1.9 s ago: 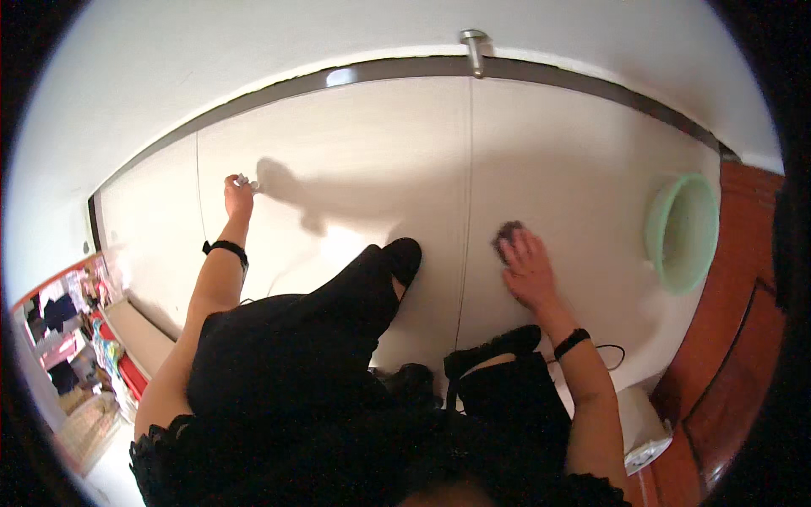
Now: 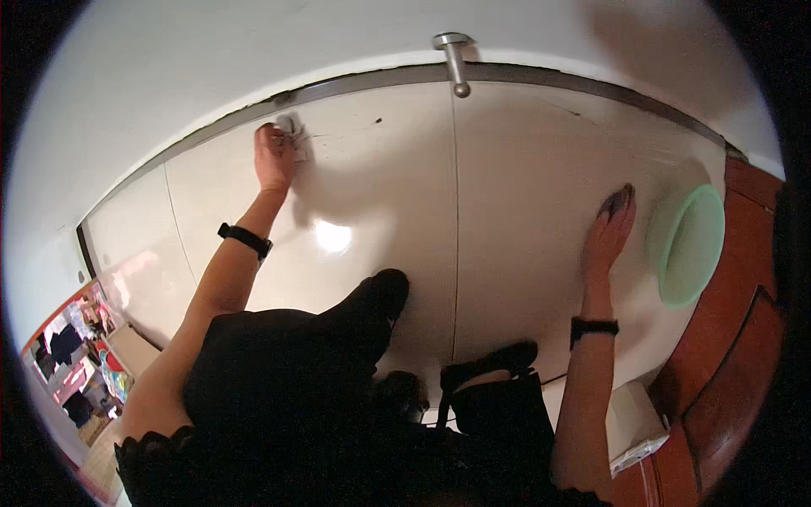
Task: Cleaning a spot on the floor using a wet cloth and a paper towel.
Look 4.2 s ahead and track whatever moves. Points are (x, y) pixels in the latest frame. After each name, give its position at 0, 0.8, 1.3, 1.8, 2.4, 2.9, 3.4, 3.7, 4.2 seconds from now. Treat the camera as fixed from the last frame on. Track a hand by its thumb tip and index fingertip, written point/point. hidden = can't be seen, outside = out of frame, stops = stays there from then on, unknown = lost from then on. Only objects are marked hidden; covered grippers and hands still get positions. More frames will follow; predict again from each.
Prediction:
dark grey wet cloth: (616, 205) (412, 106) (629, 220) (526, 171) (471, 246) (605, 176) (598, 336) (543, 308) (579, 414)
small crumpled white paper towel: (290, 133) (315, 155) (354, 135) (353, 152) (347, 150) (355, 159) (545, 242) (570, 322) (636, 342)
left hand: (283, 133)/(278, 126) (308, 152)/(304, 145) (350, 134)/(346, 126) (347, 148)/(343, 138) (343, 147)/(338, 140) (353, 155)/(350, 145) (544, 231)/(559, 225) (567, 312)/(588, 319) (653, 331)/(660, 333)
right hand: (607, 206)/(626, 187) (430, 121)/(412, 102) (614, 230)/(634, 212) (533, 193)/(524, 167) (479, 269)/(468, 246) (595, 195)/(611, 168) (591, 353)/(601, 329) (540, 329)/(539, 309) (569, 412)/(584, 415)

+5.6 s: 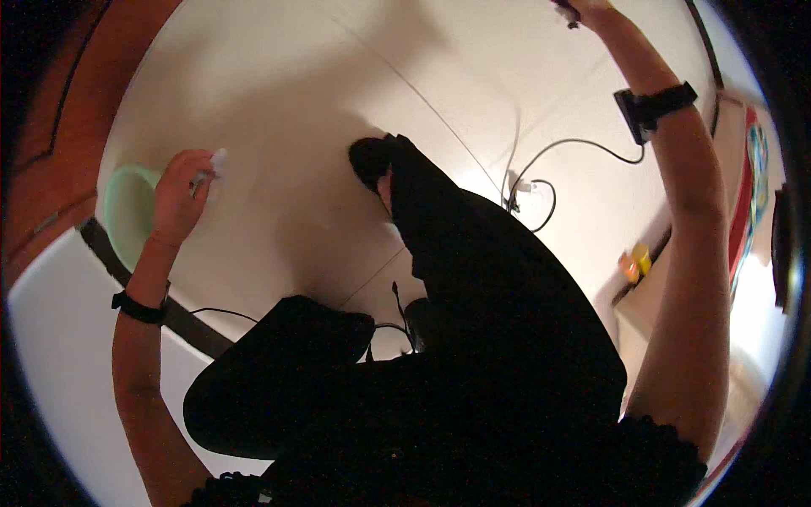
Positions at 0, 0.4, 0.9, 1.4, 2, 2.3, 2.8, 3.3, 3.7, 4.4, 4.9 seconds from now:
dark grey wet cloth: (568, 13) (649, 171) (571, 261) (516, 234) (402, 106) (268, 237) (400, 17) (307, 97) (307, 97) (202, 94) (290, 142)
small crumpled white paper towel: (213, 170) (210, 171) (177, 236) (149, 265) (194, 273) (219, 259) (213, 284) (224, 257) (223, 263) (203, 306) hidden
crumpled white paper wad: (517, 188) (517, 188) (517, 188) (527, 255) (450, 33) (471, 20) stops
light green plastic basin: (133, 215) (133, 215) (133, 215) (133, 215) (133, 215) (133, 215) (133, 215) (133, 215) (133, 215) (133, 215) (152, 259)
left hand: (204, 174)/(206, 159) (201, 154)/(204, 143) (172, 236)/(172, 227) (139, 266)/(133, 258) (191, 273)/(186, 270) (220, 261)/(214, 256) (214, 279)/(209, 277) (221, 258)/(218, 257) (216, 265)/(213, 263) (194, 306)/(190, 299) (196, 294)/(182, 287)
right hand: outside (661, 130)/(654, 141) (573, 257)/(575, 247) (517, 223)/(514, 219) (402, 103)/(401, 92) (282, 229)/(272, 223) (391, 20)/(397, 2) (268, 58)/(271, 32) (270, 69)/(263, 47) (216, 103)/(201, 93) (310, 145)/(292, 134)

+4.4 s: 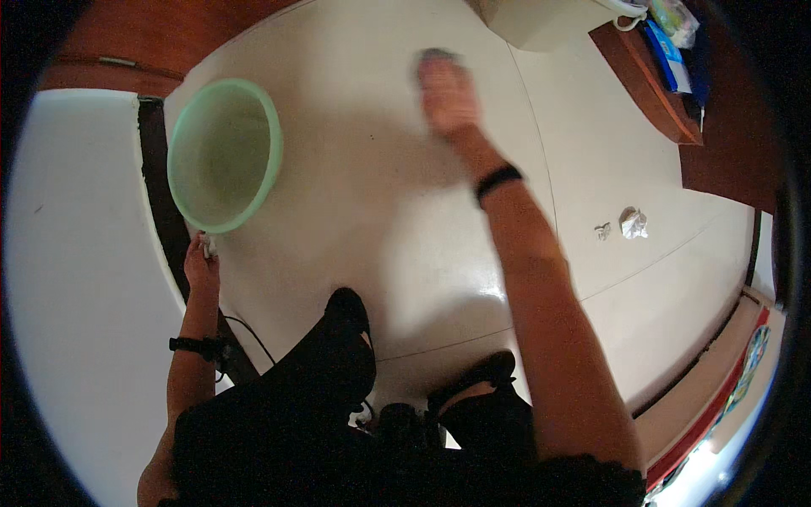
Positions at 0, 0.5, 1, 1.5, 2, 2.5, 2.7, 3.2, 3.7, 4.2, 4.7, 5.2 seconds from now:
dark grey wet cloth: (437, 70) (476, 200) (593, 178) (531, 269) (606, 211) (618, 185) (645, 206) (636, 235) (586, 283) (591, 274) (567, 314) (604, 306)
small crumpled white paper towel: (208, 245) hidden hidden hidden hidden hidden hidden hidden hidden (487, 210) (507, 246) (508, 238)
light green plastic basin: (224, 155) (220, 156) (218, 158) (245, 153) (346, 135) (513, 146) (549, 149) (617, 164) (622, 171) (606, 195) stops
left hand: (199, 236)/(199, 225) (210, 227)/(201, 205) (200, 208)/(205, 204) (219, 200)/(227, 194) (257, 194)/(268, 178) (378, 162)/(383, 145) (437, 155)/(431, 133) (549, 145)/(542, 132) (567, 147)/(558, 138) (499, 193)/(500, 194) (520, 234)/(521, 231) (520, 229)/(522, 224)
right hand: (432, 90)/(430, 65) (484, 217)/(479, 193) (592, 185)/(593, 164) (534, 278)/(524, 260) (591, 220)/(594, 202) (606, 189)/(612, 175) (623, 218)/(629, 203) (631, 234)/(632, 221) (577, 293)/(579, 278) (594, 282)/(595, 266) (571, 323)/(572, 308) (589, 320)/(600, 305)

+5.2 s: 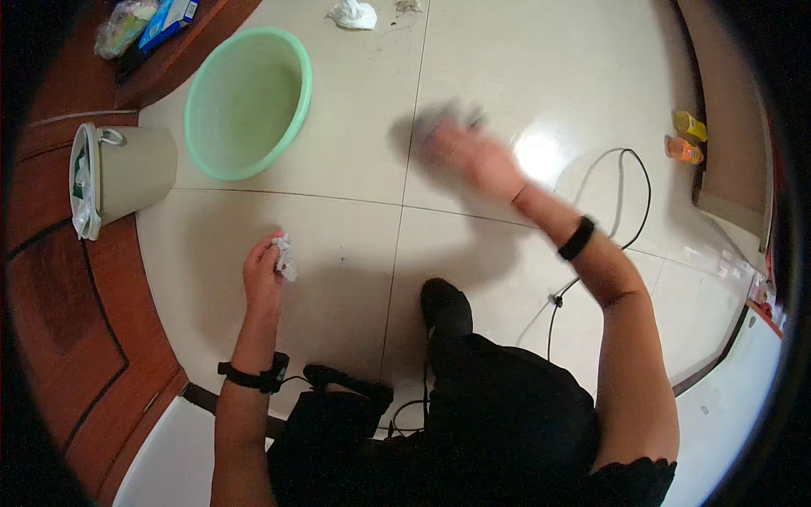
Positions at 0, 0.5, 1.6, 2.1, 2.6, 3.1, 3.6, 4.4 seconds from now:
dark grey wet cloth: (440, 131) (473, 24) (408, 222) (265, 230) (276, 220) stops
small crumpled white paper towel: (283, 257) (311, 260) (245, 359) hidden hidden hidden hidden hidden
left hand: (277, 245)/(282, 232) (302, 246)/(312, 235) (243, 357)/(237, 345) (296, 392)/(295, 398) (259, 308)/(251, 301) (258, 304)/(233, 305) (254, 373)/(252, 392) (206, 348)/(204, 362)
right hand: (461, 154)/(440, 133) (473, 32)/(461, 19) (434, 227)/(404, 227) (288, 243)/(262, 234) (296, 238)/(271, 229) (294, 236)/(270, 226) (293, 238)/(269, 229) (296, 238)/(275, 224)

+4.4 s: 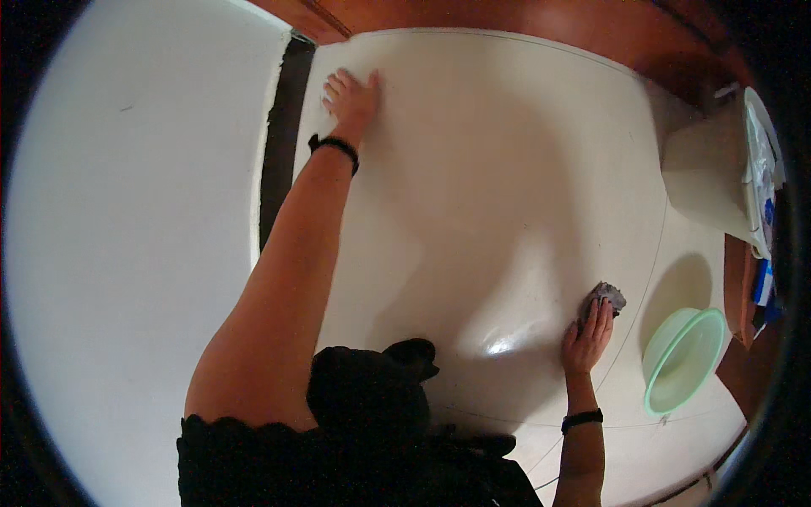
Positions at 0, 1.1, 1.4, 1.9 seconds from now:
left hand: (388, 72)/(354, 60) (494, 278)/(527, 237) (490, 209)/(505, 163) (576, 236)/(604, 215)

